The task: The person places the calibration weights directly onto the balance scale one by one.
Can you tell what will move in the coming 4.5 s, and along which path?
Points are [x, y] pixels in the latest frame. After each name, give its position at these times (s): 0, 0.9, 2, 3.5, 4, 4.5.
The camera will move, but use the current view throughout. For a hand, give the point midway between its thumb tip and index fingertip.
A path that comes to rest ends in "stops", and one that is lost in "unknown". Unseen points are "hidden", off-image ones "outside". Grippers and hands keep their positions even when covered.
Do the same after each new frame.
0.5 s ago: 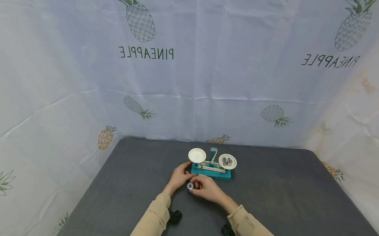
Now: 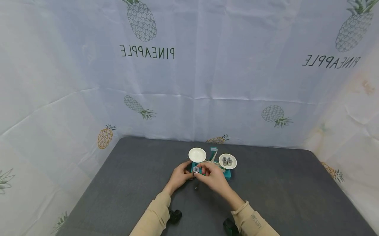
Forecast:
large silver calibration weight: [196, 170] [197, 152] stops
right hand: [195, 173] [196, 153] [197, 155] [196, 189] [196, 192] [195, 192]

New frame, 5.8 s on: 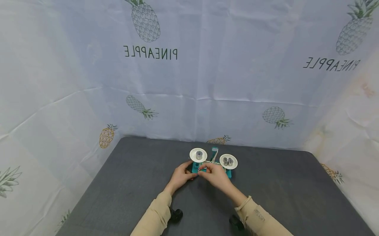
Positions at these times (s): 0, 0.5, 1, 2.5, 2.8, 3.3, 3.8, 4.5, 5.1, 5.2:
small silver calibration weight: [198, 171] [199, 159] [199, 156] [198, 159] [197, 159] [197, 160] hidden hidden [197, 160] [197, 160]
right hand: [198, 173] [198, 161] [198, 158] [199, 161] [198, 161] [195, 162] [197, 164] [197, 162] stops

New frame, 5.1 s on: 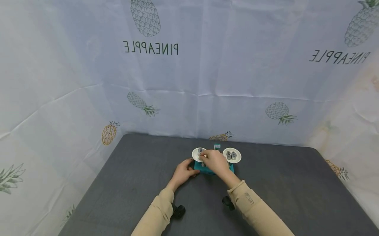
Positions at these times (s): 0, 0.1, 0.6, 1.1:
right hand: [199, 158] [199, 158] [201, 159] [210, 163]

